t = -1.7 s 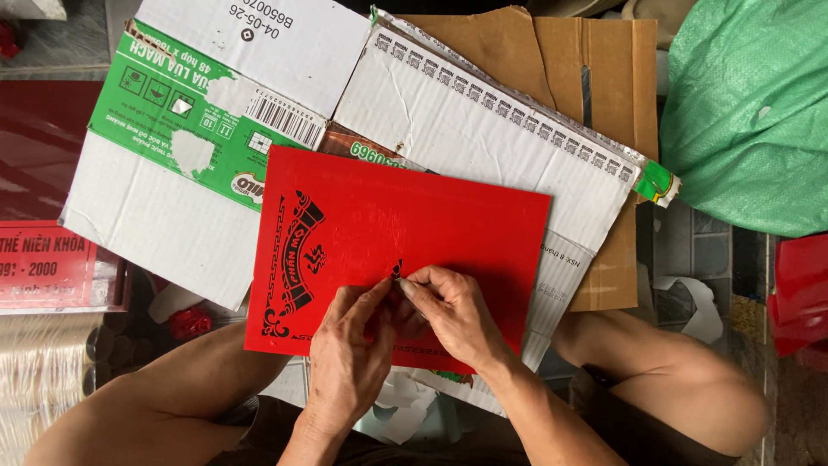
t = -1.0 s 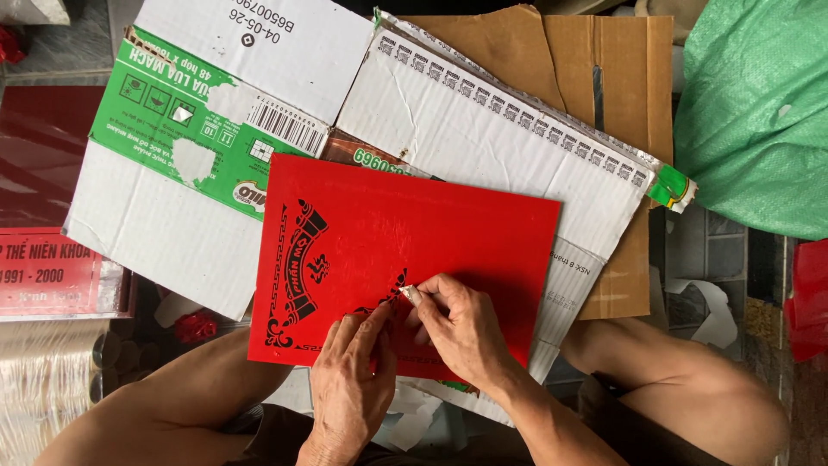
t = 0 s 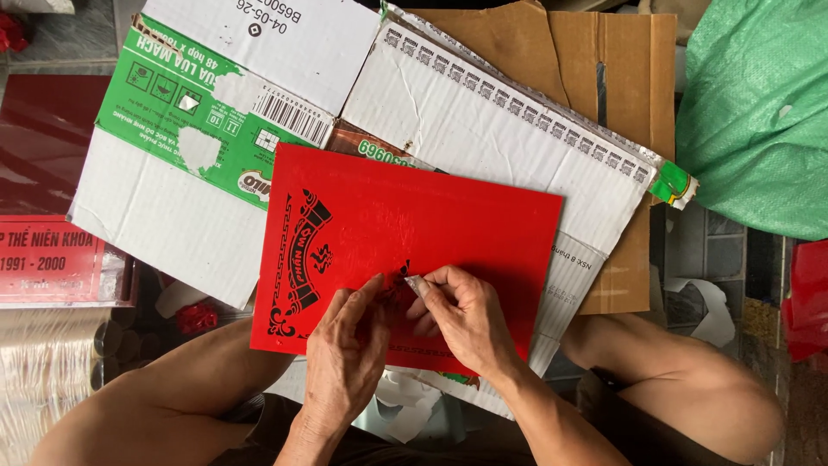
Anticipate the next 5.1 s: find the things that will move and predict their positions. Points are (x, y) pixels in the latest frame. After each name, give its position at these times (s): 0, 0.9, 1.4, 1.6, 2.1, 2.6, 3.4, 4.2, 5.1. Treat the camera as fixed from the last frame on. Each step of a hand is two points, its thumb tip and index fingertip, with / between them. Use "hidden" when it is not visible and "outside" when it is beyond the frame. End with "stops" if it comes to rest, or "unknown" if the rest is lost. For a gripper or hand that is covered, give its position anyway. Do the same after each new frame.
small blade with wrapped grip: (414, 282) (411, 283) (400, 313) (413, 281) (410, 273) (413, 271) hidden (406, 283) (404, 280)
left hand: (380, 313)/(379, 275) (394, 325)/(395, 277) (377, 311)/(372, 313) (361, 317)/(360, 307) (381, 316)/(380, 280) (387, 314)/(392, 267) (361, 381)/(360, 374) (370, 344)/(371, 323) (385, 324)/(384, 275)
right hand: (417, 283)/(411, 291) (413, 283)/(417, 292) (410, 312)/(405, 322) (417, 287)/(413, 292) (412, 277)/(413, 282) (415, 271)/(408, 281) (398, 330)/(408, 327) (411, 288)/(408, 290) (406, 281)/(412, 285)

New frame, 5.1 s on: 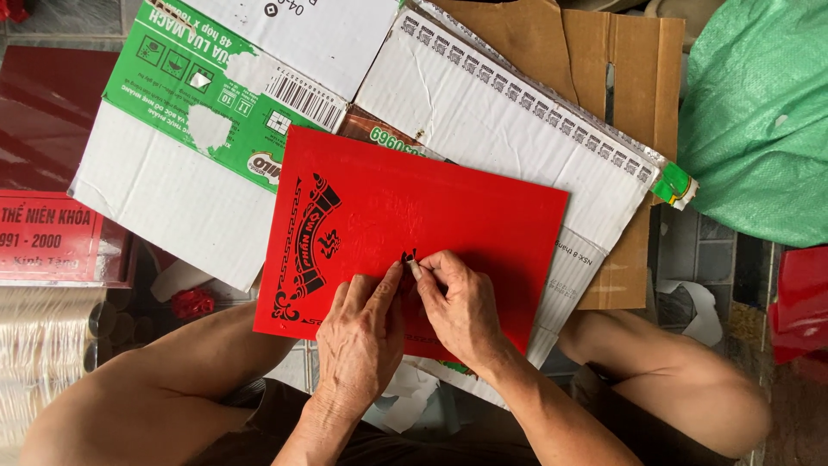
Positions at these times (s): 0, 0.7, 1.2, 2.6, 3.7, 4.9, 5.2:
left hand: (394, 310)/(395, 262) (379, 300)/(380, 268) (389, 314)/(392, 271) (384, 325)/(385, 290) (383, 295)/(391, 258) (397, 309)/(403, 276) (397, 304)/(403, 270)
right hand: (416, 269)/(421, 273) (416, 268)/(416, 274) (419, 271)/(422, 277) (414, 280)/(416, 285) (412, 261)/(404, 270) (431, 264)/(433, 268) (428, 263)/(431, 266)

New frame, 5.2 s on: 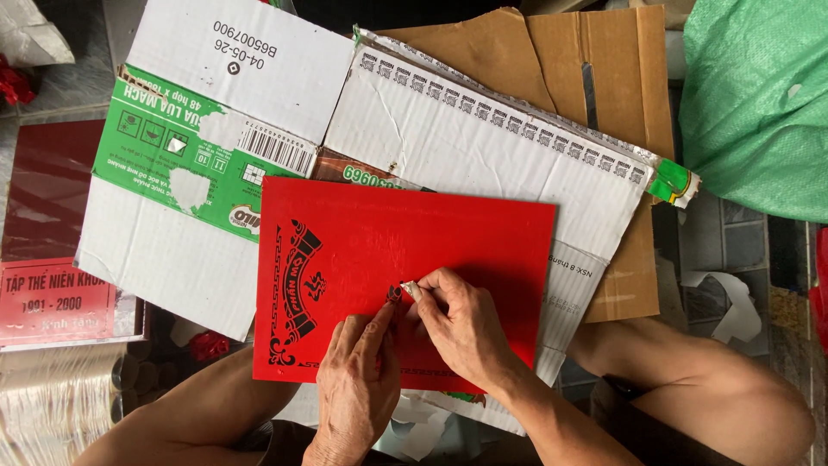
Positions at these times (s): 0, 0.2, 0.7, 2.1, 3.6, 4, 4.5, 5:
left hand: (387, 337)/(389, 301) (388, 332)/(387, 298) (393, 333)/(389, 285) (386, 330)/(388, 292) (387, 337)/(387, 296) (350, 328)/(347, 314) (378, 335)/(377, 299) (387, 330)/(386, 281)
right hand: (414, 292)/(418, 294) (412, 290)/(419, 293) (413, 288)/(419, 291) (413, 287)/(417, 289) (414, 297)/(408, 305) (414, 304)/(412, 312) (404, 286)/(411, 289) (403, 284)/(409, 289)

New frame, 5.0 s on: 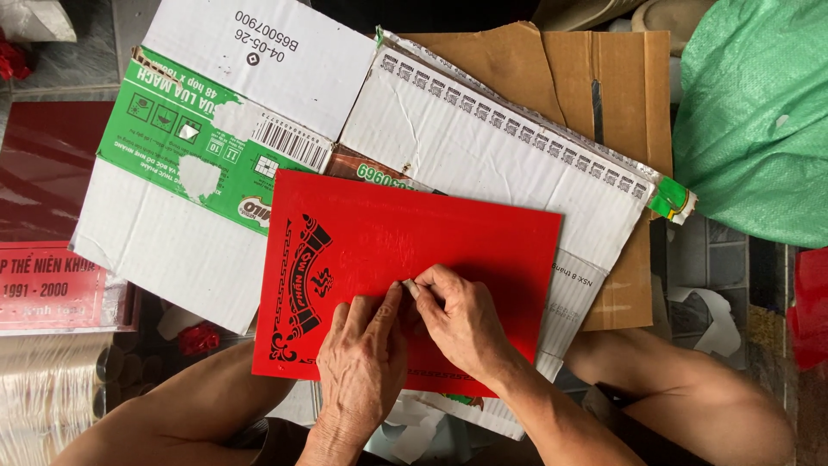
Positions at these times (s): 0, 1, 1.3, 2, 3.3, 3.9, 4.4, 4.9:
small blade with wrapped grip: (410, 286) (411, 280) (408, 280) (406, 317) (415, 282) (405, 295) (416, 282) (413, 281)
left hand: (393, 332)/(393, 283) (382, 322)/(384, 297) (388, 319)/(387, 287) (393, 337)/(386, 320) (395, 322)/(394, 284) (396, 314)/(391, 295) (386, 321)/(388, 298) (392, 321)/(391, 279)
right hand: (411, 287)/(417, 292) (415, 284)/(418, 286) (412, 282)/(417, 282) (411, 319)/(408, 329) (420, 284)/(425, 286) (412, 297)/(404, 305) (417, 283)/(419, 288) (417, 281)/(420, 286)

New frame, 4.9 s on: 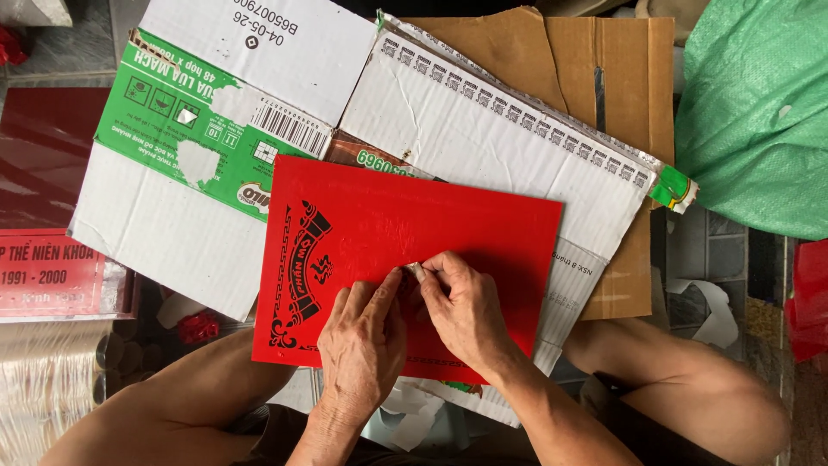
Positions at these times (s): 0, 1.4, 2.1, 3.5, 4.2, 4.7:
small blade with wrapped grip: (415, 271) (421, 269) (413, 296) (424, 255) (438, 236) (439, 230)
left hand: (394, 310)/(393, 268) (396, 311)/(400, 271) (389, 291)/(385, 289) (400, 279)/(406, 249) (388, 232)/(388, 232) (405, 196)/(399, 197)
right hand: (419, 271)/(423, 276) (426, 271)/(427, 272) (428, 294)/(420, 303) (433, 253)/(423, 261) (449, 235)/(443, 245) (450, 230)/(442, 238)

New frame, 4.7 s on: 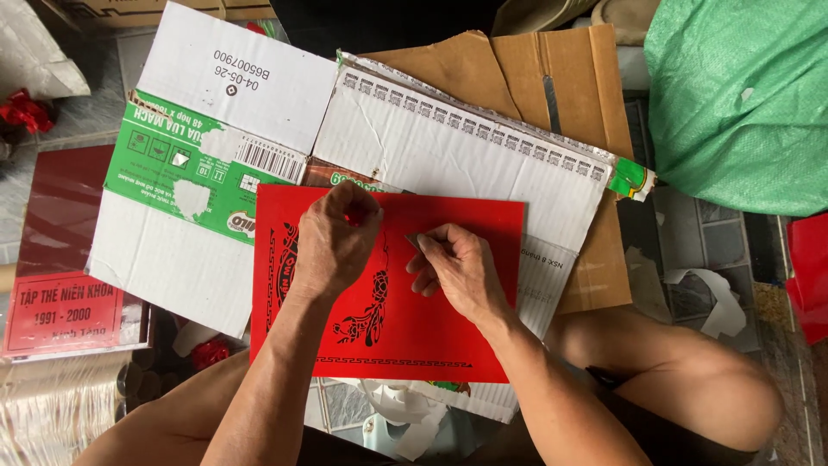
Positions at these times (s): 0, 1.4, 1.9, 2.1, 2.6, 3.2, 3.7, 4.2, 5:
red plaque with black ornament: (388, 283) (388, 283) (388, 283) (388, 283) (388, 283) (388, 283) (388, 283) (369, 268) (359, 213)
small blade with wrapped grip: (414, 241) (459, 201) (509, 267) (525, 314) (516, 318) (514, 319) (519, 320) (515, 317) (479, 331)
crumpled wad of red vinyl scraps: hidden hidden (325, 420) (322, 413) (323, 398) (316, 379) (282, 377) (246, 374) hidden
left hand: (376, 211)/(371, 212) (333, 411)/(338, 394) (319, 392)/(320, 365) (315, 387)/(319, 360) (313, 373)/(319, 349) (304, 351)/(311, 333) (257, 342)/(247, 317) (234, 350)/(231, 322) (275, 348)/(278, 321)
right hand: (424, 240)/(418, 248) (465, 198)/(456, 201) (515, 268)/(512, 270) (532, 319)/(527, 319) (526, 323)/(518, 320) (526, 322)/(518, 316) (527, 318)/(520, 313) (524, 314)/(517, 311) (485, 336)/(479, 335)

